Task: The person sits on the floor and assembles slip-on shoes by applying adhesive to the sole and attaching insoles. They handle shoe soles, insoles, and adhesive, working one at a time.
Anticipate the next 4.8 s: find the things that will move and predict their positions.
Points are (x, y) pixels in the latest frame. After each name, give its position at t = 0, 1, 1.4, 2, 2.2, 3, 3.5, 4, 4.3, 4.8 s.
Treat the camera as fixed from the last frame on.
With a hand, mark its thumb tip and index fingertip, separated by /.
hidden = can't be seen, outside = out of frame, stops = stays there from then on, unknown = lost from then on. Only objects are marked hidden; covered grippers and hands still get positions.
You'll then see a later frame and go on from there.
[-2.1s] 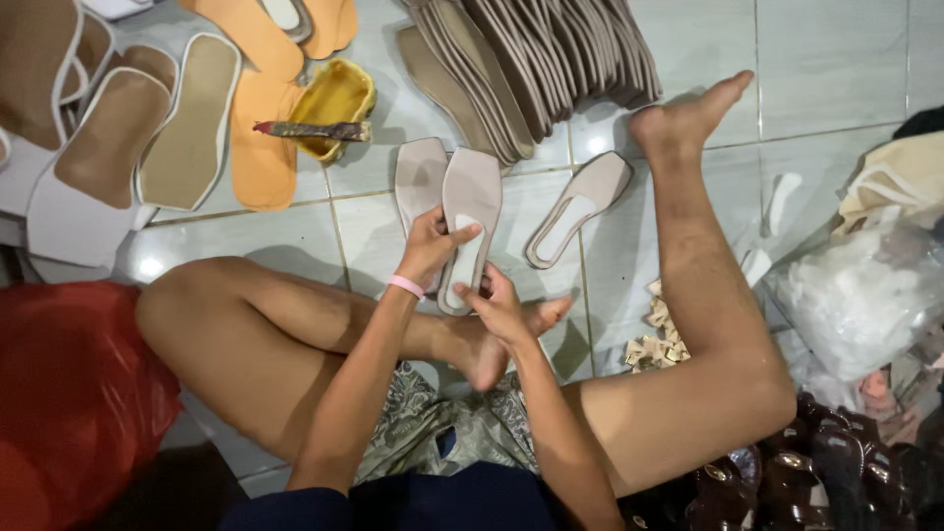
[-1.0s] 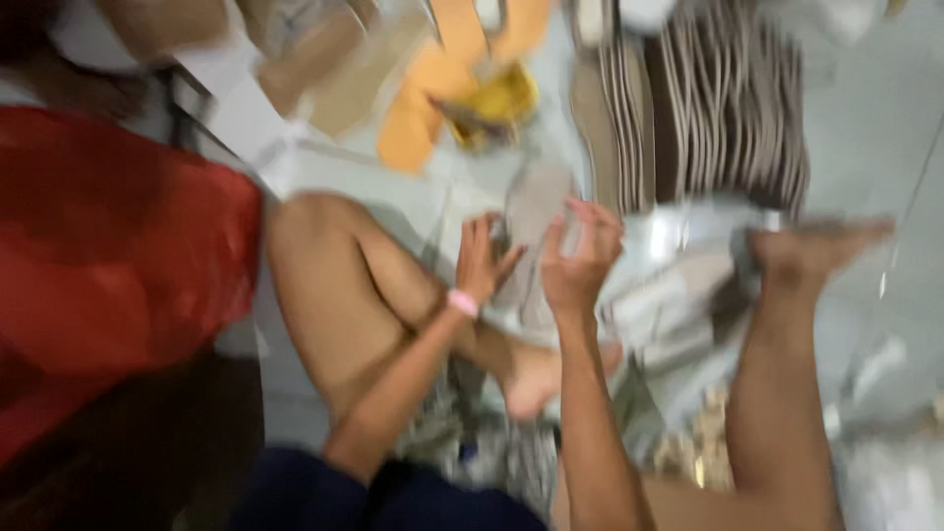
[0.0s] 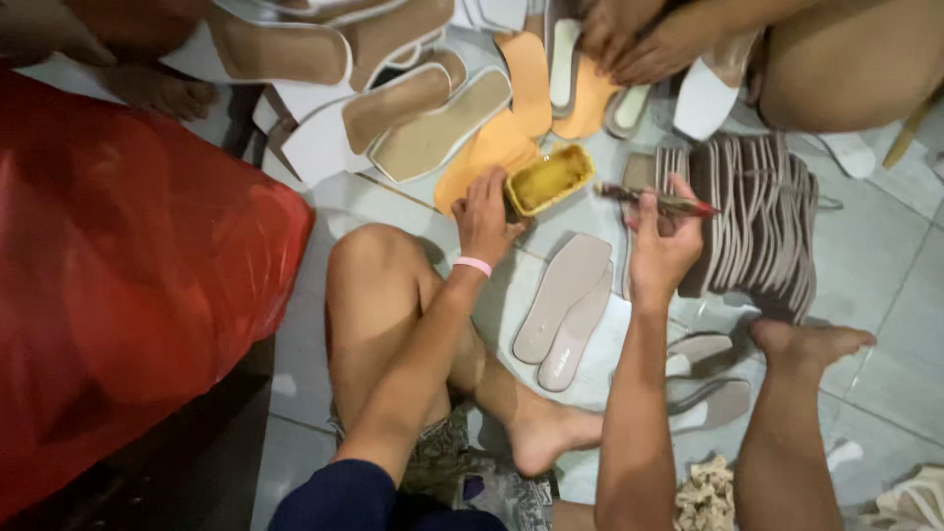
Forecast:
taupe shoe sole: (561, 296) (544, 249) (547, 277) (526, 307) (512, 289) (538, 293) (545, 289) (540, 280) (536, 279) (537, 287)
red-tipped glue brush: (656, 199) (589, 148) (595, 176) (674, 267) (580, 335) (572, 332) (571, 331) (555, 340) (543, 355) (531, 392)
yellow glue tub: (550, 178) (516, 180) stops
left hand: (533, 221)/(503, 157) (532, 275)/(520, 247) (532, 304)/(523, 286) (493, 277)/(538, 289) (476, 262)/(523, 290) (504, 269)/(549, 300) (513, 265)/(557, 292) (505, 256)/(551, 270) (503, 254)/(549, 269) (504, 262)/(552, 277)
right hand: (647, 189)/(671, 169) (582, 124)/(591, 118) (594, 176)/(604, 165) (677, 276)/(682, 270) (571, 331)/(581, 322) (572, 329)/(584, 320) (577, 323)/(588, 315) (563, 332)/(566, 318) (549, 345)/(555, 332) (545, 396)/(541, 376)

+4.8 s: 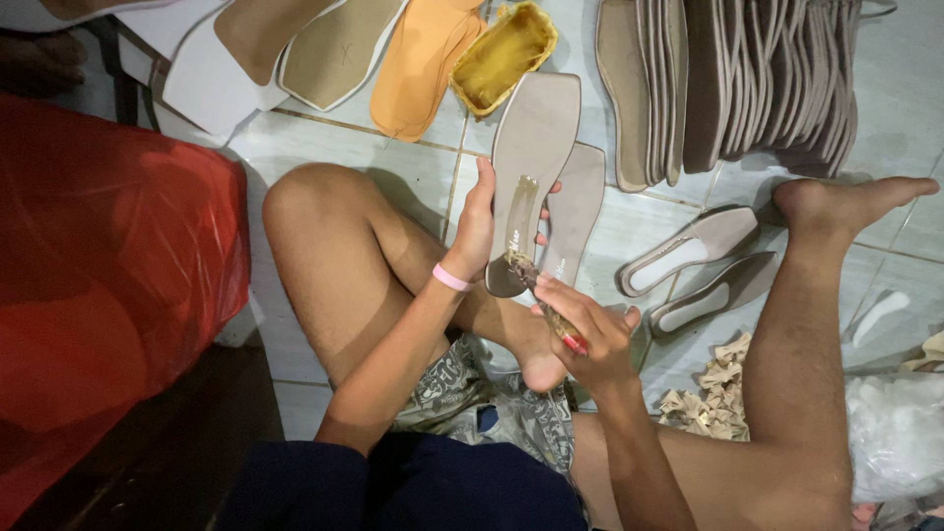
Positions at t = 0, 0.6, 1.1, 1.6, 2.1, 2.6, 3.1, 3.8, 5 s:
taupe shoe sole: (527, 183) (514, 203) (512, 215) (501, 206) (509, 202) (522, 201) (517, 179) (522, 161) (507, 149)
red-tipped glue brush: (546, 302) (532, 335) (563, 268) (519, 274) (523, 337) (547, 292) (569, 212) (570, 199) (520, 249)
left hand: (479, 159)/(545, 167) (467, 177)/(533, 183) (468, 185)/(532, 215) (458, 179)/(519, 188) (462, 177)/(527, 187) (476, 175)/(541, 187) (470, 156)/(528, 194) (472, 136)/(538, 157) (461, 121)/(528, 140)
right hand: (554, 310)/(544, 289) (537, 337)/(532, 320) (558, 265)/(568, 252) (517, 265)/(522, 252) (529, 335)/(522, 318) (545, 290)/(545, 272) (560, 206)/(571, 191) (556, 199)/(570, 184) (534, 254)/(529, 235)

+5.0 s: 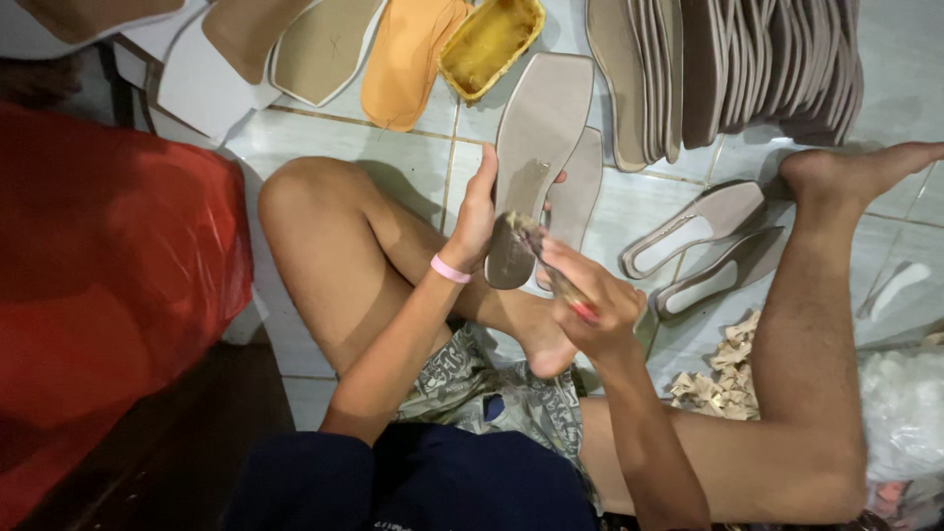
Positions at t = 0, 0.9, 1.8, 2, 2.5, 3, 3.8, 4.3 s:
taupe shoe sole: (533, 170) (524, 175) (521, 188) (515, 199) (510, 215) (513, 215) (454, 174) (454, 174)
red-tipped glue brush: (552, 268) (536, 298) (572, 93) (528, 57) (494, 43) (494, 51) (475, 68) (475, 68)
clear plastic bag of white inserts: (903, 412) (903, 412) (903, 412) (903, 412) (903, 412) (903, 412) (903, 412) outside
left hand: (486, 144)/(550, 157) (471, 149)/(538, 161) (487, 155)/(517, 177) (492, 164)/(502, 177) (492, 178)/(503, 185) (497, 181)/(492, 179) (545, 296)/(554, 264) (574, 293)/(585, 281)
right hand: (563, 271)/(559, 254) (533, 292)/(527, 280) (577, 90)/(594, 58) (537, 47)/(584, 31) (511, 13)/(526, 22) (497, 28)/(540, 25) (886, 439)/(931, 463) outside

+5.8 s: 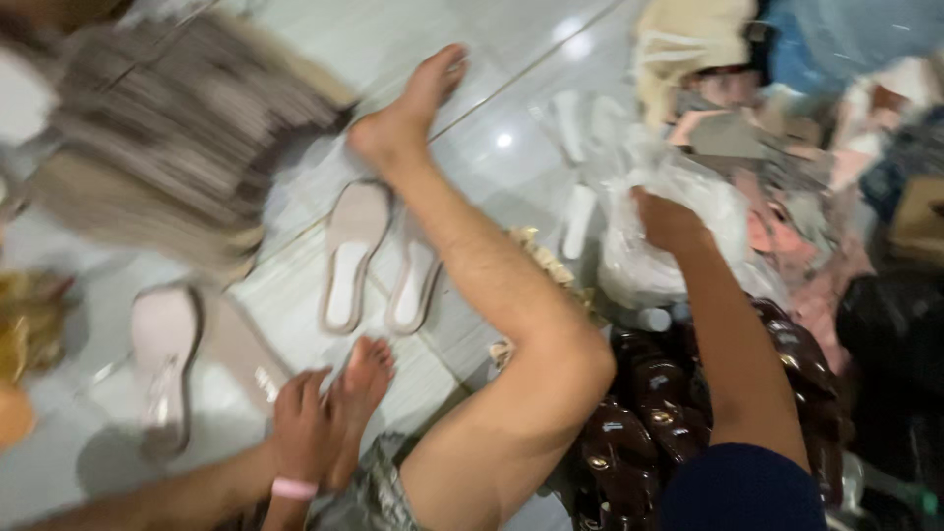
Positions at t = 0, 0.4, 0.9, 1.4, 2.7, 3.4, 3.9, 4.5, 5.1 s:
taupe shoe sole: (165, 366) (165, 366) (165, 366) (165, 366) (165, 366) (165, 366) (134, 357) (150, 358) (134, 355)
taupe shoe sole: (240, 350) (240, 350) (240, 350) (240, 350) (240, 350) (240, 350) (240, 350) (169, 334) (20, 411)
clear plastic bag of white inserts: (676, 236) (668, 216) (706, 211) (707, 218) hidden (417, 262) stops
bunch of white foam inserts: hidden hidden hidden (871, 172) outside outside stops
single white foam insert: hidden hidden hidden hidden outside (157, 423) (282, 353) (255, 389) (284, 309)
left hand: (336, 392)/(328, 370) (331, 400)/(318, 372) (327, 403)/(314, 378) (378, 403)/(378, 393) outside outside (177, 411)/(63, 395) (187, 381)/(139, 380) (208, 360)/(148, 362)
right hand: (640, 215)/(633, 201) (642, 224)/(634, 197) (706, 201)/(711, 179) (839, 160)/(874, 149) outside (155, 437)/(149, 407) (270, 357)/(267, 347) (230, 359)/(236, 361) (274, 309)/(273, 298)

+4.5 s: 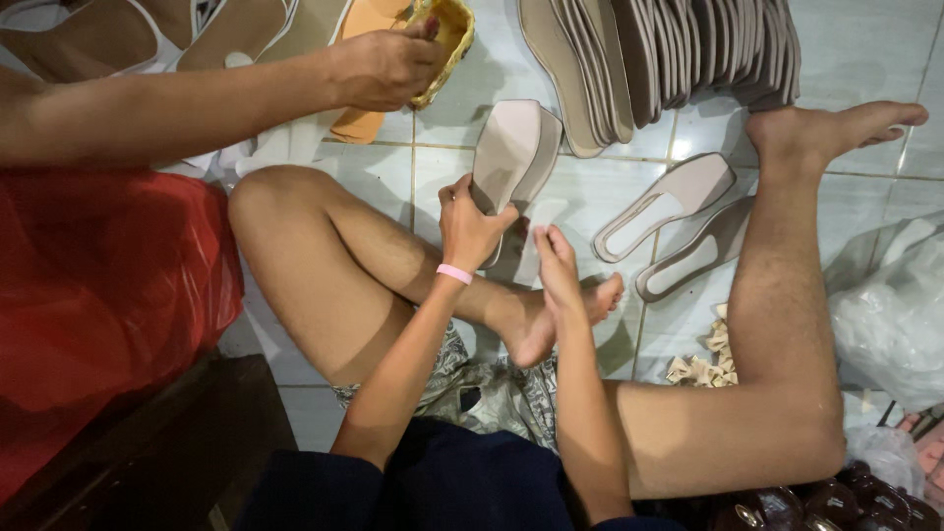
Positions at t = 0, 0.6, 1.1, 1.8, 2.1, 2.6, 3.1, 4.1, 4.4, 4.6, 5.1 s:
taupe shoe sole: (535, 165) (453, 148) stops
single white foam insert: (531, 251) (620, 218) (513, 206) (521, 196) (516, 206) (517, 201) (519, 207) stops
left hand: (509, 207)/(468, 173) (534, 206)/(483, 166) (523, 191)/(525, 169) (529, 174)/(528, 154) (513, 200)/(519, 171) (514, 212)/(525, 166) (514, 221)/(528, 177) (513, 221)/(525, 179) stops
right hand: (540, 216)/(532, 218) (617, 212)/(615, 201) (516, 215)/(532, 188) (525, 238)/(524, 230) (519, 245)/(519, 241) (526, 244)/(536, 227) (519, 245)/(532, 225) stops

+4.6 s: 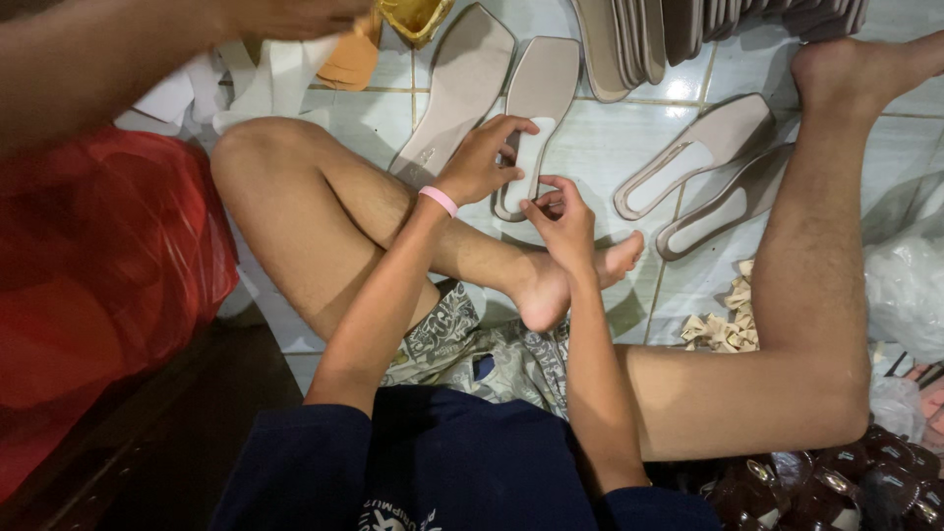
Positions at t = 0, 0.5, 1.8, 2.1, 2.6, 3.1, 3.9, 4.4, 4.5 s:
left hand: (518, 178)/(533, 131) (517, 179)/(534, 135) (515, 149)/(530, 127) (512, 151)/(531, 129) (515, 162)/(528, 133) (515, 157)/(539, 129) (520, 158)/(535, 124) (517, 195)/(533, 127) (516, 199)/(533, 129)

